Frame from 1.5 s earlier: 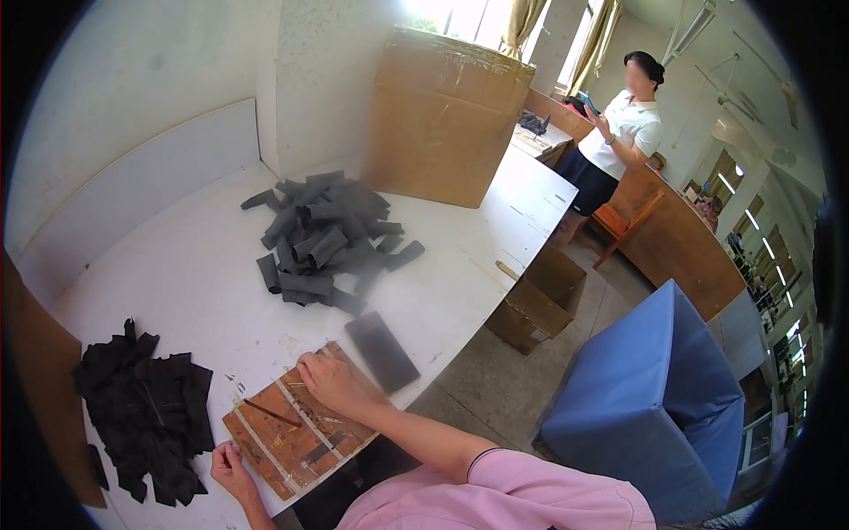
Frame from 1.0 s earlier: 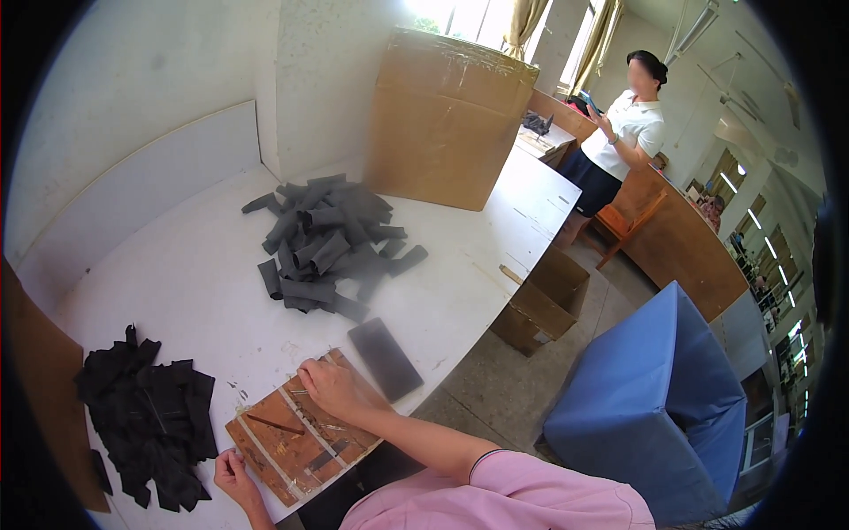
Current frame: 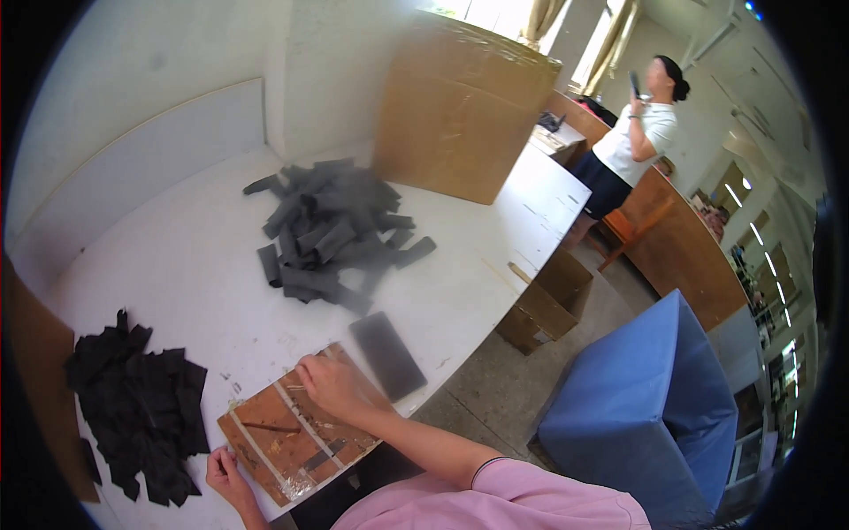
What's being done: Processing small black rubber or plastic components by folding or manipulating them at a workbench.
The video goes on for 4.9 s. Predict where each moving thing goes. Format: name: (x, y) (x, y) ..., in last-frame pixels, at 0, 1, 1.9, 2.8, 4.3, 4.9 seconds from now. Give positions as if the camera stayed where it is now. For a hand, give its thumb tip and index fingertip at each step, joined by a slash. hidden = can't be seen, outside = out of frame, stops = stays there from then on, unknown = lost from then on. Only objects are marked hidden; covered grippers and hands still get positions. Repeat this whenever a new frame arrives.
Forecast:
black fabric sleeve: hidden (126, 468) (99, 449) (260, 446) (305, 438) (302, 441)
left hand: (222, 453)/(227, 452) (123, 473)/(121, 482) (107, 459)/(99, 460) (270, 459)/(256, 434) (313, 465)/(301, 461) (313, 454)/(309, 454)
right hand: (303, 367)/(308, 367) (321, 353)/(326, 351) (318, 362)/(324, 361) (328, 464)/(324, 452) (316, 440)/(324, 433) (316, 451)/(324, 442)

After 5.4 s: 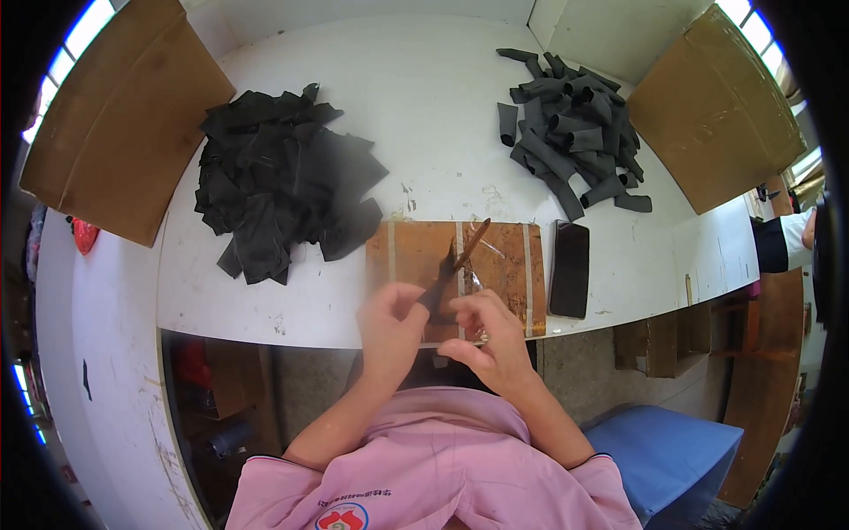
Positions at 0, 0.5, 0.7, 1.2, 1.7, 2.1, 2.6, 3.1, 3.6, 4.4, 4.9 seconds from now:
black fabric sleeve: (439, 284) (425, 265) (440, 279) (454, 315) (476, 294) (506, 278) (466, 249) (485, 259) (451, 225) (479, 251) (450, 242)
left hand: (427, 304)/(429, 302) (426, 305)/(423, 298) (431, 321)/(427, 299) (444, 335)/(447, 303) (472, 305)/(472, 282) (478, 255)/(491, 223) (446, 238)/(460, 218) (470, 246)/(478, 228) (433, 231)/(437, 221) (494, 264)/(494, 252) (411, 213)/(429, 215)
right hand: (450, 337)/(463, 326) (448, 308)/(449, 299) (448, 314)/(452, 309) (463, 298)/(461, 308) (489, 286)/(490, 286) (516, 233)/(514, 251) (471, 232)/(464, 250) (470, 273)/(478, 235) (462, 267)/(485, 258) (468, 271)/(467, 264) (463, 268)/(479, 266)

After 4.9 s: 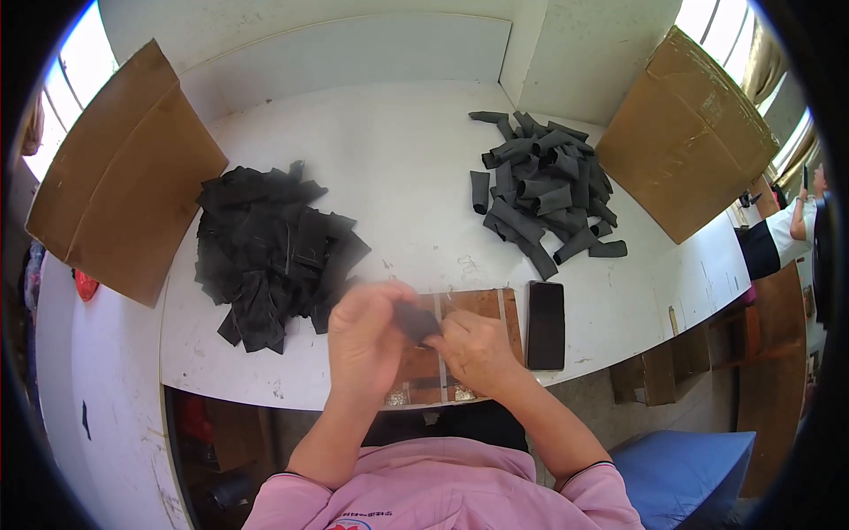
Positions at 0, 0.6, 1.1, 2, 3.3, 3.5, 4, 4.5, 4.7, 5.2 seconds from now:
black fabric sleeve: (417, 321) (570, 172) hidden hidden hidden hidden hidden hidden hidden hidden
black fabric sleeve: (330, 306) (340, 294) (344, 310) (409, 364) (411, 356) (415, 366) (431, 366) (434, 324) (451, 326) (437, 313)
left hand: (377, 305)/(393, 303) (366, 315)/(358, 302) (330, 321)/(329, 315) (386, 377)/(386, 371) (394, 368)/(384, 348) (415, 381)/(409, 355) (425, 341)/(427, 331) (420, 318)/(427, 301) (434, 327)/(439, 306) (455, 329)/(447, 317)
right hand: (434, 339)/(449, 336) (541, 217)/(504, 239) (422, 375)/(418, 386) (416, 370)/(421, 364) (417, 375)/(417, 382) (430, 359)/(429, 367) (457, 335)/(458, 342) (443, 304)/(439, 323) (451, 307)/(448, 312) (439, 340)/(453, 334)

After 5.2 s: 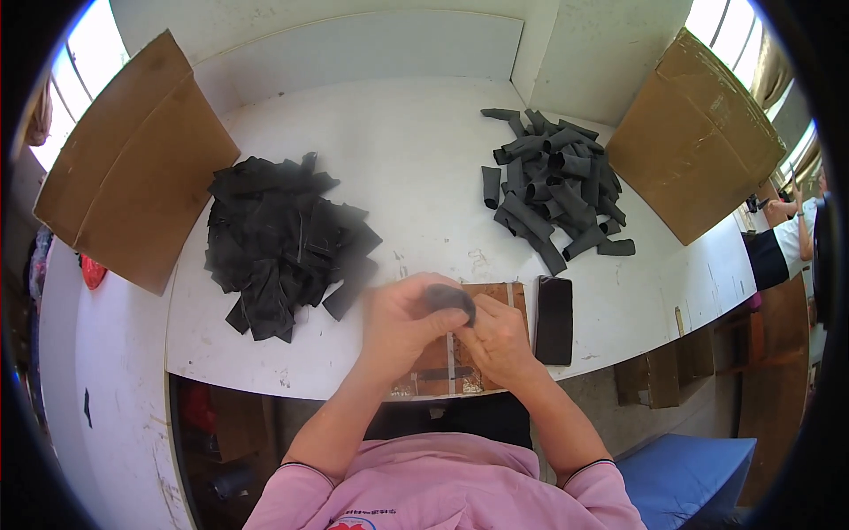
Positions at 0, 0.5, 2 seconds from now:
black fabric sleeve: (450, 301) (464, 316) hidden
black fabric sleeve: (349, 288) (349, 288) (423, 356)
left hand: (467, 318)/(460, 306) (455, 310)/(460, 291) (417, 372)/(406, 355)
right hand: (449, 330)/(463, 325) (449, 328)/(453, 317) (425, 366)/(430, 359)

